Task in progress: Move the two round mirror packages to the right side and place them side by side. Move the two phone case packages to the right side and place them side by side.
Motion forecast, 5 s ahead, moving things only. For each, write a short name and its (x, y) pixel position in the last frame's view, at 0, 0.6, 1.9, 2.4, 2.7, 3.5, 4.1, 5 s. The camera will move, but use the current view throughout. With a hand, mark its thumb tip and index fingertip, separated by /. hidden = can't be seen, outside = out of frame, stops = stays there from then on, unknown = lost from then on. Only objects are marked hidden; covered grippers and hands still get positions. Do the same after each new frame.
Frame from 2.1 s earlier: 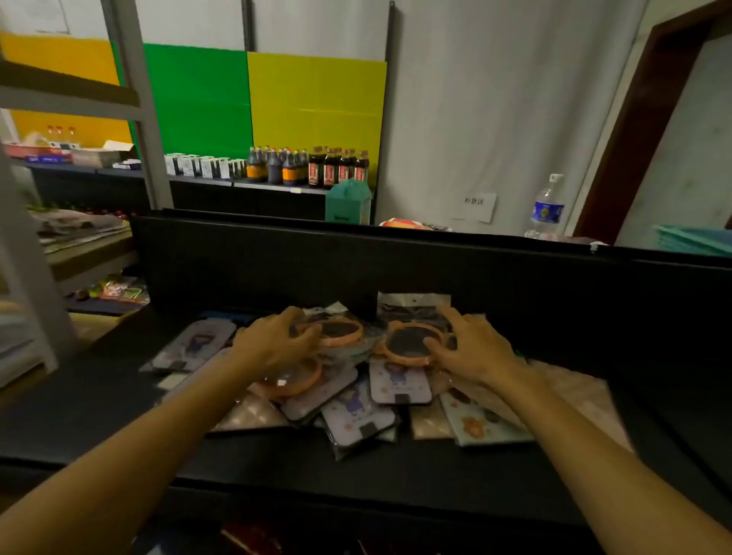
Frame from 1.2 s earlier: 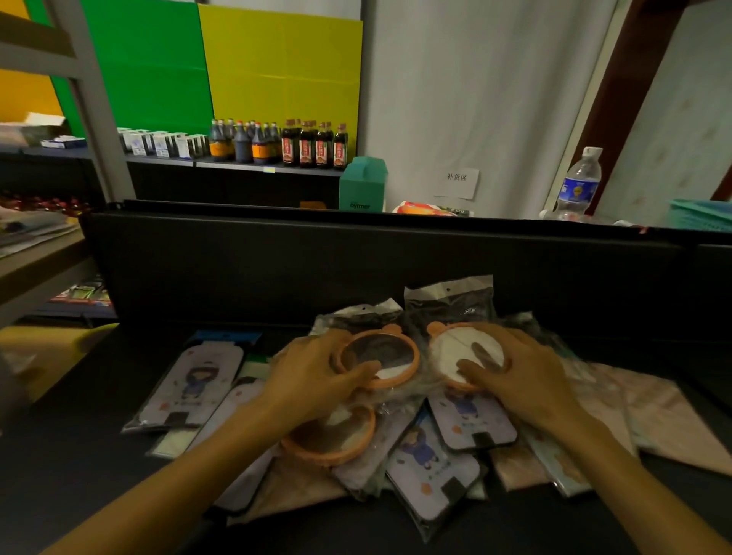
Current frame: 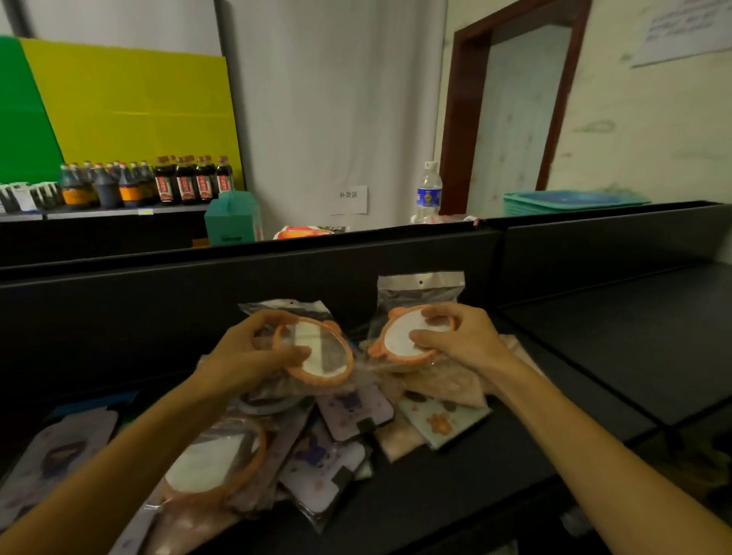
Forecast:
orange round mirror package: (313, 350) (529, 359) (655, 284) (701, 289) (688, 284) (693, 279) (708, 275) (686, 271)
orange round mirror package: (416, 333) outside outside outside outside outside outside hidden
left hand: (309, 351)/(301, 318) (566, 373)/(542, 325) (706, 275)/(692, 250) outside outside/(728, 253) outside outside outside/(713, 251)
right hand: (411, 335)/(420, 312) (678, 338)/(672, 311) outside outside outside outside/(728, 259) outside outside/(730, 224)

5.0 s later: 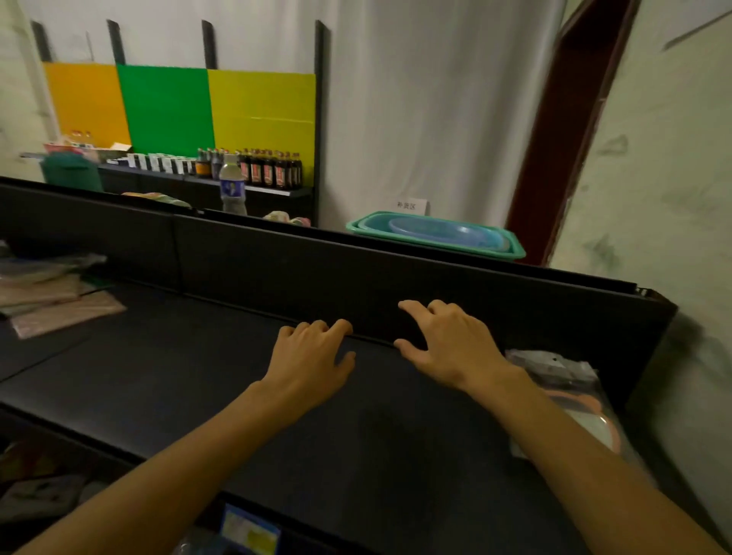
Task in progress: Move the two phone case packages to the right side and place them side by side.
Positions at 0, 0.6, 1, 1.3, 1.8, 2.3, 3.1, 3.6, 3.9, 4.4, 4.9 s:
left hand: (357, 346)/(353, 315) (32, 337)/(46, 305) outside outside outside outside outside outside outside outside outside
right hand: (392, 333)/(398, 285) (95, 335)/(120, 288) outside/(29, 274) outside outside outside outside outside outside outside outside

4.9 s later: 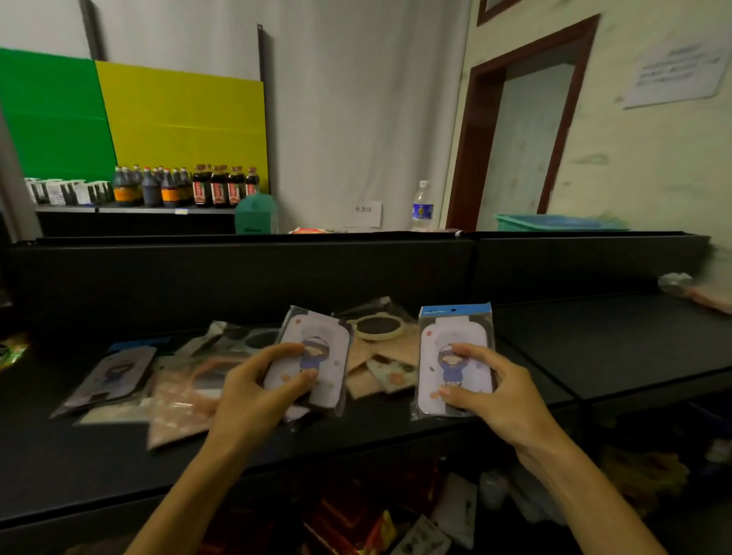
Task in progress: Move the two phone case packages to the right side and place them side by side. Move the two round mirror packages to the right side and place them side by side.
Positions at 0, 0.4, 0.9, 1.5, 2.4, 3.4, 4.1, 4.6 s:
cartoon phone case package: (311, 359) (515, 356) (601, 343) (622, 313) (645, 303) (661, 311) (646, 303) (646, 303)
cartoon phone case package: (454, 363) (663, 377) outside (705, 313) (676, 306) hidden hidden hidden
left hand: (314, 373)/(306, 347) (533, 375)/(519, 342) (623, 356)/(601, 325) (642, 316)/(622, 294) (678, 302)/(659, 288) (699, 309)/(667, 290) (664, 316)/(644, 295) (645, 377)/(614, 347)
right hand: (439, 396)/(447, 352) (672, 413)/(665, 365) outside (711, 320)/(712, 299) (695, 308)/(685, 290) (694, 282)/(683, 274) (671, 298)/(653, 280) (627, 340)/(602, 311)

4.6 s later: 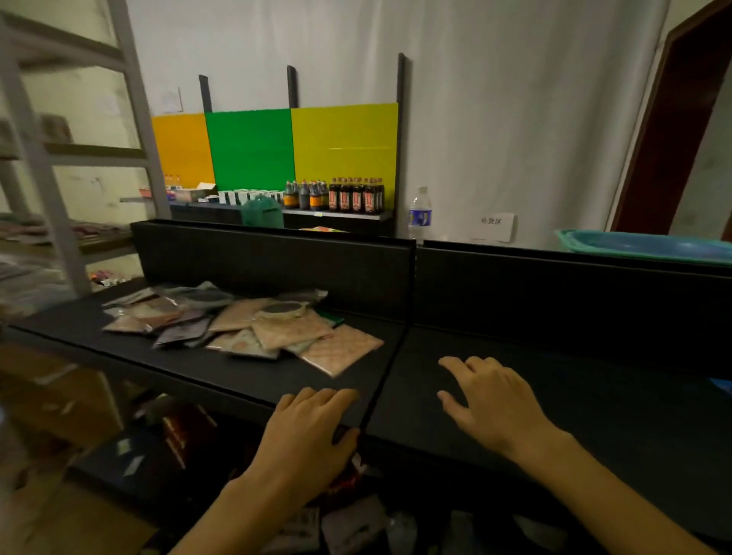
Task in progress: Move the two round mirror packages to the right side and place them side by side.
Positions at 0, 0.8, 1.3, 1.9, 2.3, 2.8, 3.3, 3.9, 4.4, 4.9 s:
orange round mirror package: (157, 310) (157, 310) (157, 310) (158, 295) (162, 290) (172, 291) (180, 295) (165, 301) (151, 293) (232, 320)
blue round mirror package: (207, 296) (207, 296) (207, 296) (207, 296) (207, 296) (206, 294) (202, 292) (185, 309) (174, 320) (264, 358)
left hand: (367, 417)/(368, 374) (186, 347)/(191, 324) (139, 316)/(143, 302) (138, 302)/(149, 293) (148, 296)/(152, 282) (160, 296)/(162, 281) (167, 289)/(173, 277) (148, 295)/(159, 284) (132, 285)/(145, 271) (199, 316)/(217, 305)
right hand: (433, 383)/(434, 342) (255, 309)/(262, 286) (205, 292)/(216, 276) (196, 297)/(209, 291) (208, 291)/(224, 282) (193, 293)/(215, 284) (195, 297)/(208, 279) (176, 312)/(188, 299) (162, 320)/(181, 309) (247, 362)/(271, 348)

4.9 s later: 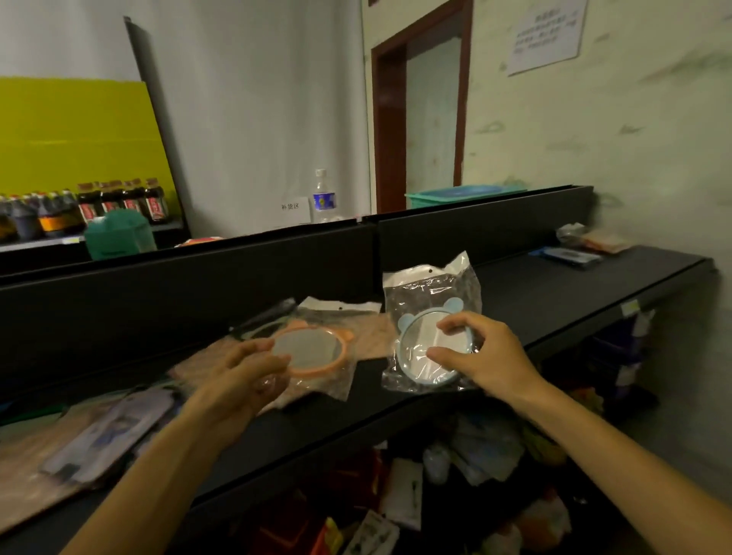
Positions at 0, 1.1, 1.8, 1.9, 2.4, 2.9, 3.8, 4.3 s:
orange round mirror package: (310, 350) (524, 256) (600, 229) (614, 226) (620, 217) (602, 215) (650, 207) (658, 209)
blue round mirror package: (433, 342) (593, 261) (646, 244) (658, 238) (637, 227) (605, 231) hidden hidden
left hand: (287, 361)/(282, 342) (508, 271)/(506, 257) (579, 247)/(570, 235) (594, 247)/(581, 234) (597, 242)/(584, 228) (579, 238)/(569, 225) (618, 229)/(606, 219) (613, 225)/(597, 215)
right hand: (427, 354)/(435, 329) (596, 259)/(597, 250) (655, 237)/(651, 226) (668, 232)/(664, 221) (644, 223)/(645, 212) (613, 226)/(607, 217) (614, 211)/(605, 205) (619, 212)/(609, 206)

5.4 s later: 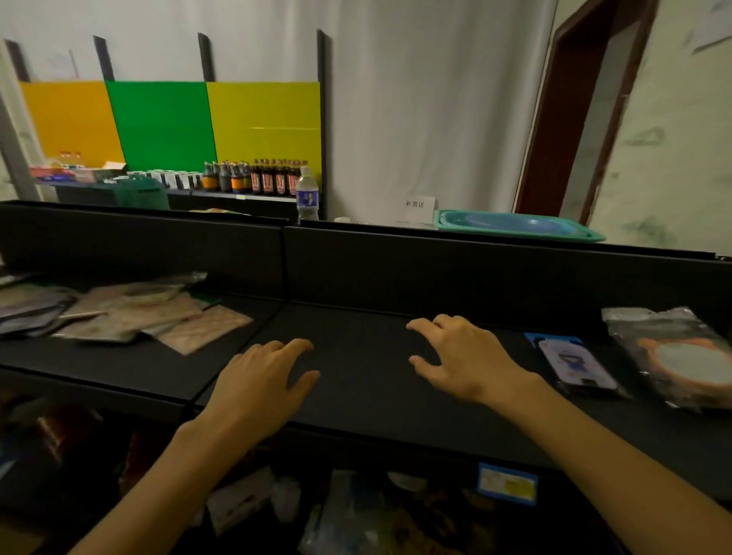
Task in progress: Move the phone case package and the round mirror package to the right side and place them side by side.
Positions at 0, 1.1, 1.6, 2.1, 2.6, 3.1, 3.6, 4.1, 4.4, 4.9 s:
cartoon phone case package: (29, 300) (29, 300) (29, 300) (29, 300) (26, 307) (28, 307) (22, 300) (36, 291) (60, 298) (154, 340)
cream round mirror package: (151, 294) (151, 294) (151, 294) (151, 294) (151, 292) (150, 291) (125, 299) (97, 312) (109, 317) (206, 373)
left hand: (323, 362)/(317, 326) (48, 330)/(58, 313) outside outside outside/(17, 287) (7, 309)/(21, 287) (5, 295)/(20, 281) (10, 287)/(26, 272) (32, 298)/(47, 278) (121, 342)/(144, 317)
right hand: (404, 351)/(401, 310) (186, 296)/(196, 270) (128, 292)/(150, 277) (105, 297)/(139, 280) (127, 283)/(164, 274) (124, 294)/(153, 276) (96, 296)/(120, 282) (66, 310)/(88, 291) (75, 321)/(95, 297) (172, 383)/(199, 348)

